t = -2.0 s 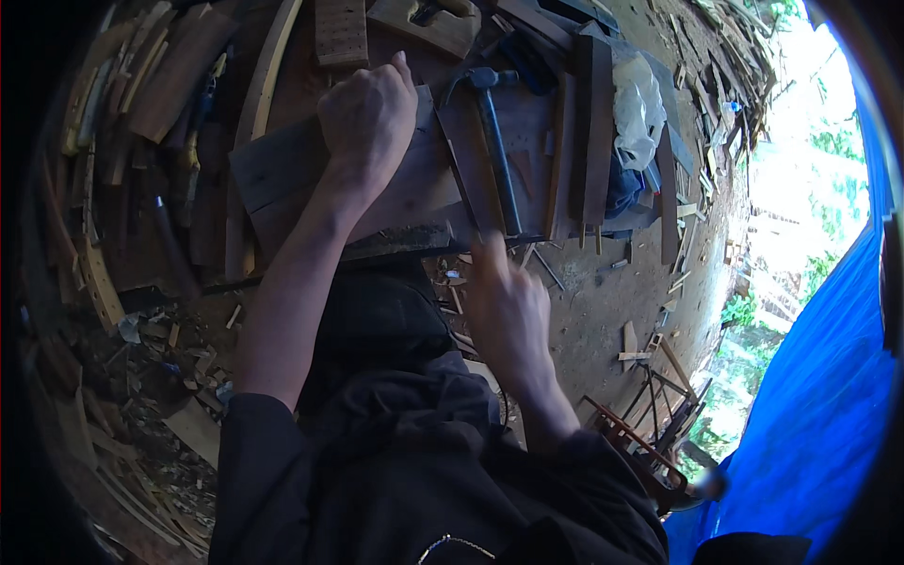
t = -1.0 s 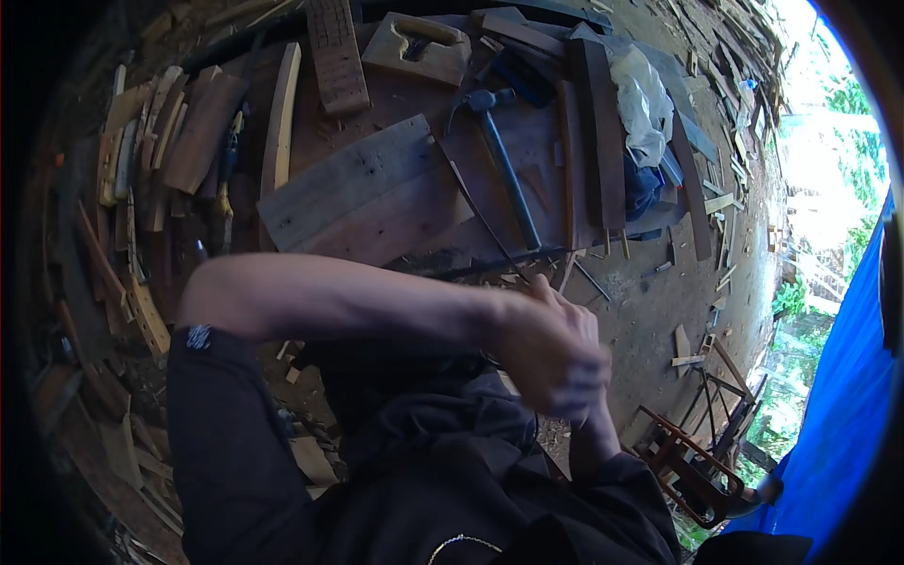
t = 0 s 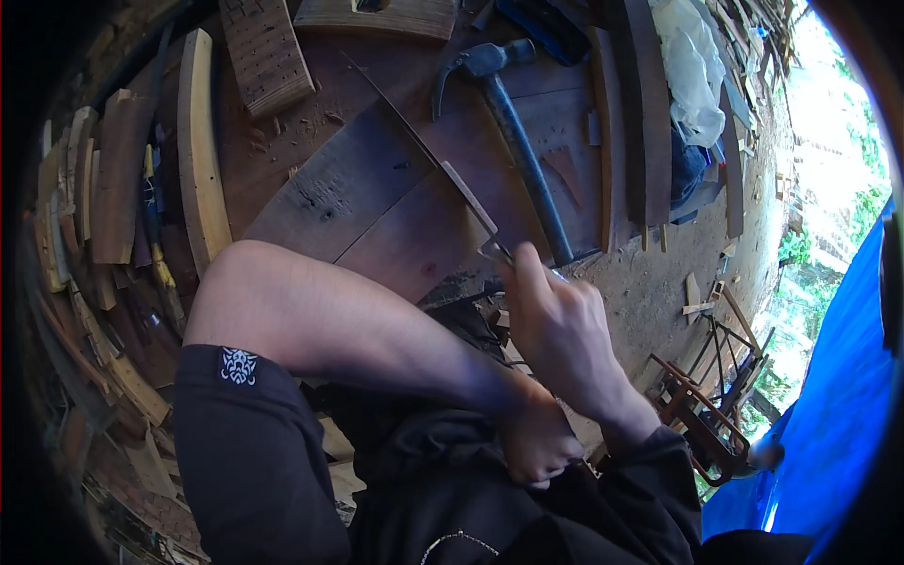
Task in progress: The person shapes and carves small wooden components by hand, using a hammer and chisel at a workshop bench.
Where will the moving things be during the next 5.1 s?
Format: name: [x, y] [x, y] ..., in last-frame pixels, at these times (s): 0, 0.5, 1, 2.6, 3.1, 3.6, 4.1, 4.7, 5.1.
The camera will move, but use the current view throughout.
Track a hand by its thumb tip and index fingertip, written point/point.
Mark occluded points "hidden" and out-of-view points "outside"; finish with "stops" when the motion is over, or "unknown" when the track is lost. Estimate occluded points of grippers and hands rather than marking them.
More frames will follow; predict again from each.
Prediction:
flat wooden panel of joined boards: [370, 219] [370, 219] [370, 219] [323, 224] [325, 217] [314, 207] [306, 211] [313, 230] [352, 497]
long thin metal saw blade: [427, 153] [434, 162] [420, 169] [428, 60] [400, 58] [397, 75] [378, 80] [376, 87] [567, 35]
left hand: [540, 466]/[537, 456] [542, 463]/[539, 450] [558, 470]/[552, 457] [415, 214]/[332, 114] [430, 201]/[334, 122] [424, 185]/[330, 115] [420, 180]/[326, 114] [418, 203]/[324, 134] [441, 476]/[347, 530]
right hand: [509, 291]/[523, 288] [509, 288]/[526, 284] [492, 283]/[516, 283] [454, 179]/[461, 171] [443, 165]/[455, 157] [433, 162]/[450, 150] [426, 166]/[444, 153] [431, 172]/[444, 155] [513, 160]/[502, 149]

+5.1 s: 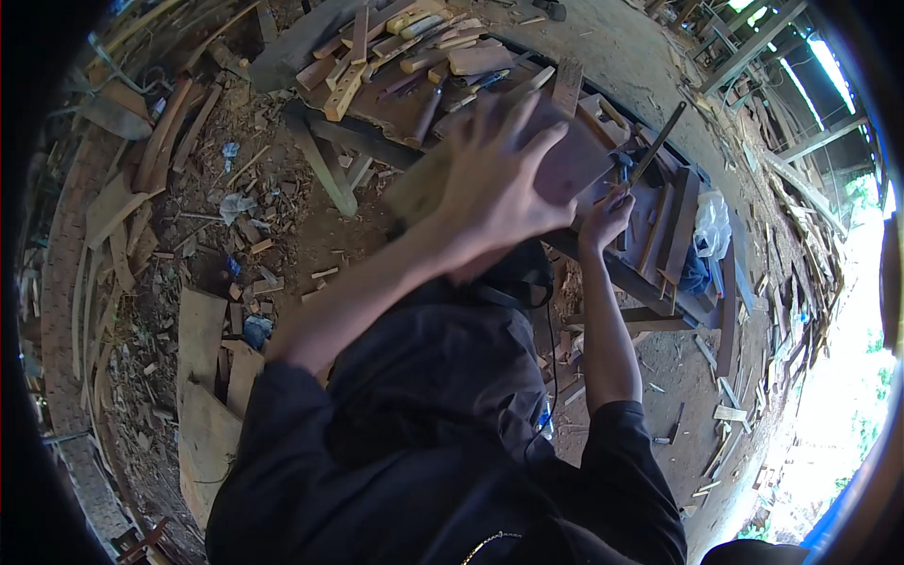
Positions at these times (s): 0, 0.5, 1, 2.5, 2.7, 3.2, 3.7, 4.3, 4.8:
flat wooden panel of joined boards: [497, 177] [430, 316] [428, 333] [440, 350] [443, 352] [420, 339] [418, 333] [412, 291] [383, 316]
long thin metal saw blade: [654, 148] [559, 176] [523, 178] [460, 265] [470, 270] [423, 252] [374, 260] [365, 250] [411, 260]
left hand: [559, 201]/[557, 127] [467, 337]/[430, 263] [430, 311]/[382, 302] [465, 338]/[421, 324] [463, 349]/[424, 334] [409, 287]/[447, 308] [376, 268]/[487, 291] [387, 307]/[447, 231] [355, 226]/[436, 244]
right hand: [619, 187]/[613, 192] [484, 305]/[513, 285] [521, 299]/[531, 287] [547, 369]/[530, 318] [554, 377]/[539, 330] [530, 332]/[515, 289] [524, 307]/[525, 267] [490, 287]/[484, 252] [536, 299]/[531, 265]

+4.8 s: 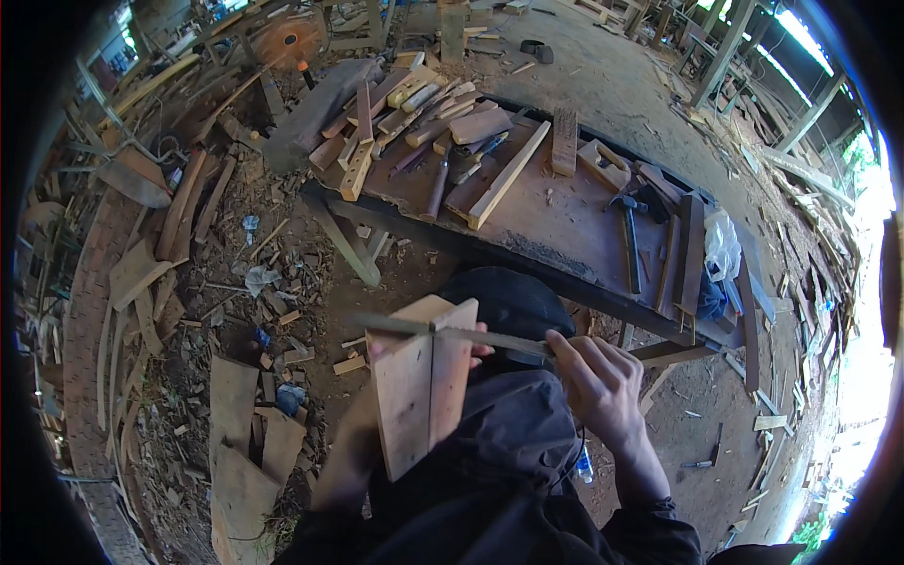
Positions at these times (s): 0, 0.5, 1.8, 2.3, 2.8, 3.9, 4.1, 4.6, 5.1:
flat wooden panel of joined boards: [421, 381] [399, 334] [430, 376] [471, 375] [508, 270] [592, 229] stops
long thin metal saw blade: [445, 333] [422, 288] [456, 339] [547, 368] [602, 178] [698, 186] [706, 176] [475, 92] [546, 140]
left hand: [391, 306]/[466, 314] [385, 334]/[391, 294] [421, 379]/[420, 349] [468, 367]/[471, 341] [427, 188]/[457, 205] [275, 108]/[285, 121] [265, 116]/[277, 129] [266, 146]/[273, 161] [275, 153]/[283, 167]
right hand: [561, 357]/[554, 329] [520, 330]/[512, 299] [556, 354]/[558, 330] [566, 355]/[571, 343] [534, 260]/[550, 256] [658, 227]/[656, 237] [656, 214]/[657, 221] [477, 173]/[480, 161] [508, 196]/[512, 187]

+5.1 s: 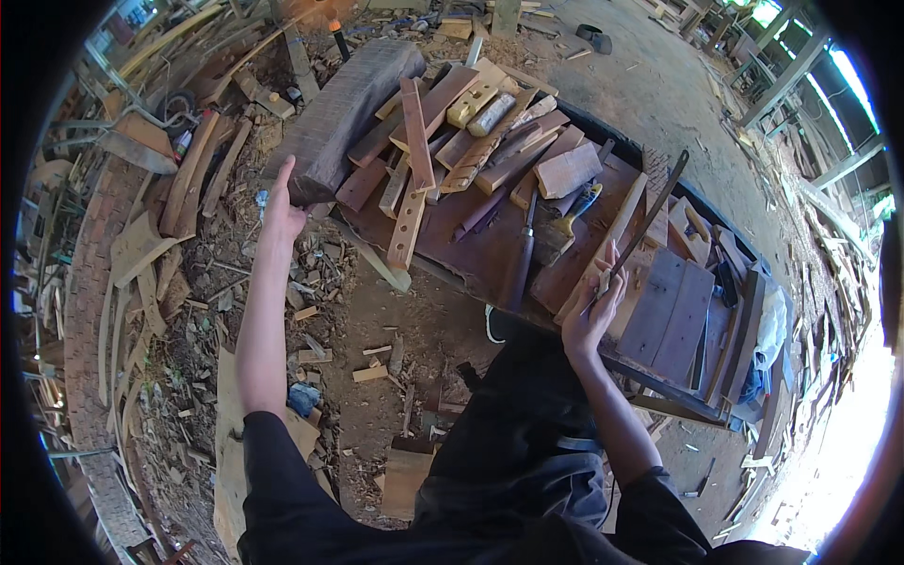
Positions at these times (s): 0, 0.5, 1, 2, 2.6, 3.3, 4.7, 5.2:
flat wooden panel of joined boards: [665, 314] [665, 314] [665, 314] [665, 314] [657, 299] [647, 309] [649, 299] [649, 301]
long thin metal saw blade: [650, 215] [631, 257] [631, 227] [653, 345] [738, 327] [718, 345] [715, 361] [708, 312]
left hand: [289, 156]/[299, 168] [272, 152]/[272, 166] [298, 154]/[283, 157] [531, 214]/[494, 162] [685, 310]/[635, 247] [658, 326]/[660, 253] [680, 314]/[670, 257] [680, 317]/[674, 264]
right hand: [592, 275]/[598, 262] [609, 294]/[619, 280] [610, 293]/[619, 279] [639, 340]/[651, 327] [689, 356]/[687, 345] [677, 399]/[678, 385] [690, 419]/[686, 416] [685, 354]/[684, 354]

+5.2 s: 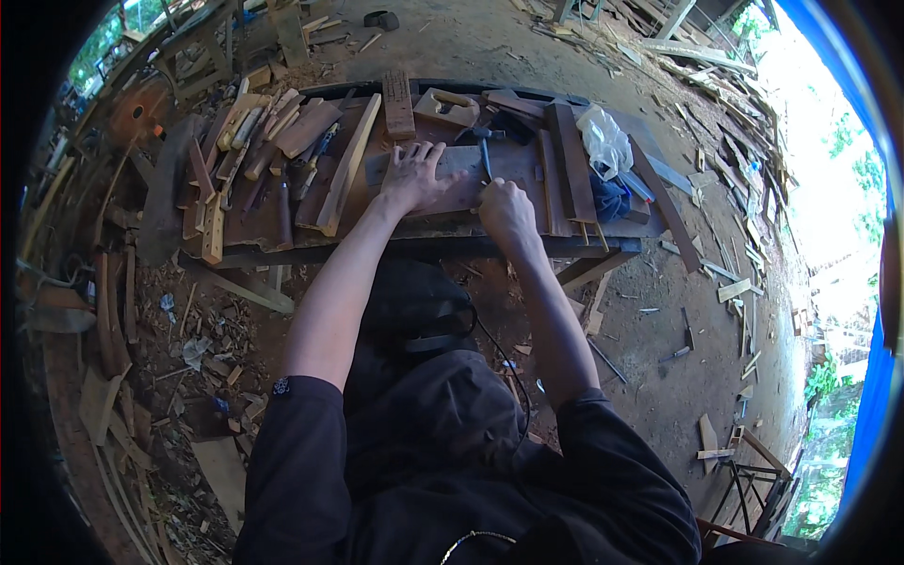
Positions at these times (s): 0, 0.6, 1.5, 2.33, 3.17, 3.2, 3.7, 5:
flat wooden panel of joined boards: [427, 181] [416, 191] [400, 189] [411, 194] [441, 198] [439, 200] [432, 202] [416, 189]
long thin metal saw blade: [483, 153] [483, 166] [469, 182] [480, 216] [466, 195] [462, 195] [462, 200] [439, 226]
left hand: [463, 174]/[438, 141] [422, 157]/[414, 157] [404, 149]/[393, 151] [423, 192]/[397, 166] [429, 209]/[415, 174] [426, 208]/[412, 173] [422, 215]/[405, 179] [401, 193]/[386, 162]
right hand: [487, 200]/[492, 202] [481, 217]/[486, 221] [489, 231]/[495, 234] [489, 271]/[496, 271] [472, 222]/[473, 221] [469, 220]/[470, 220] [462, 237]/[465, 231] [458, 250]/[461, 246]

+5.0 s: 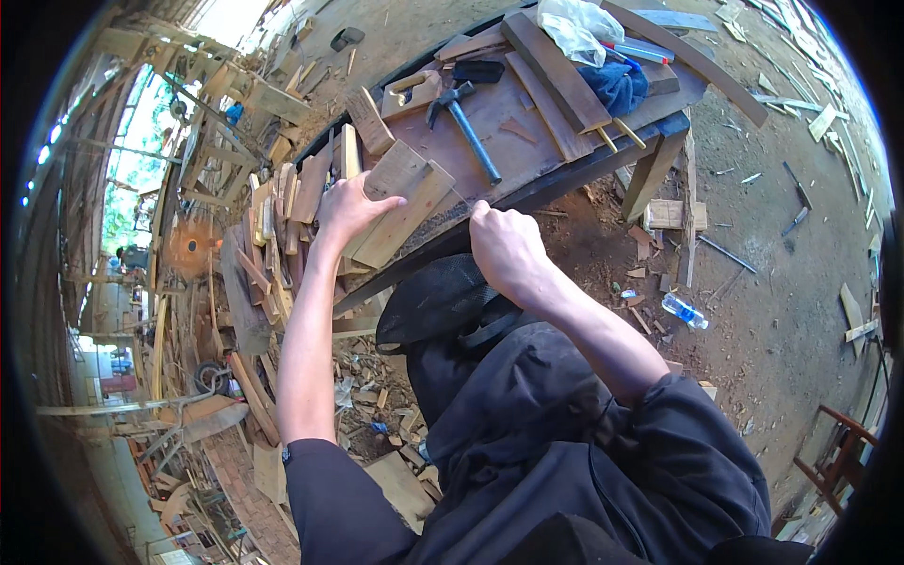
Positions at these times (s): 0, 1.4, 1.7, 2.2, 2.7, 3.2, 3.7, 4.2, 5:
flat wooden panel of joined boards: [391, 205] [389, 205] [397, 206] [400, 209] [395, 214] [397, 204] [389, 198] [389, 196] [412, 194]
long thin metal saw blade: [449, 215] [441, 182] [442, 169] [431, 157] [447, 163] [445, 159] [444, 155] [446, 149] [458, 168]
left hand: [403, 203]/[380, 181] [402, 198]/[379, 179] [411, 200]/[389, 176] [421, 207]/[389, 185] [396, 164]/[393, 178] [380, 157]/[391, 175] [417, 134]/[420, 162] [410, 135]/[420, 164] [421, 116]/[426, 141]
right hand: [480, 228]/[483, 222] [466, 216]/[470, 211] [464, 212]/[469, 208] [468, 211]/[472, 207] [481, 222]/[484, 215] [480, 222]/[483, 215] [480, 225]/[486, 223] [474, 222]/[486, 223] [486, 223]/[500, 229]

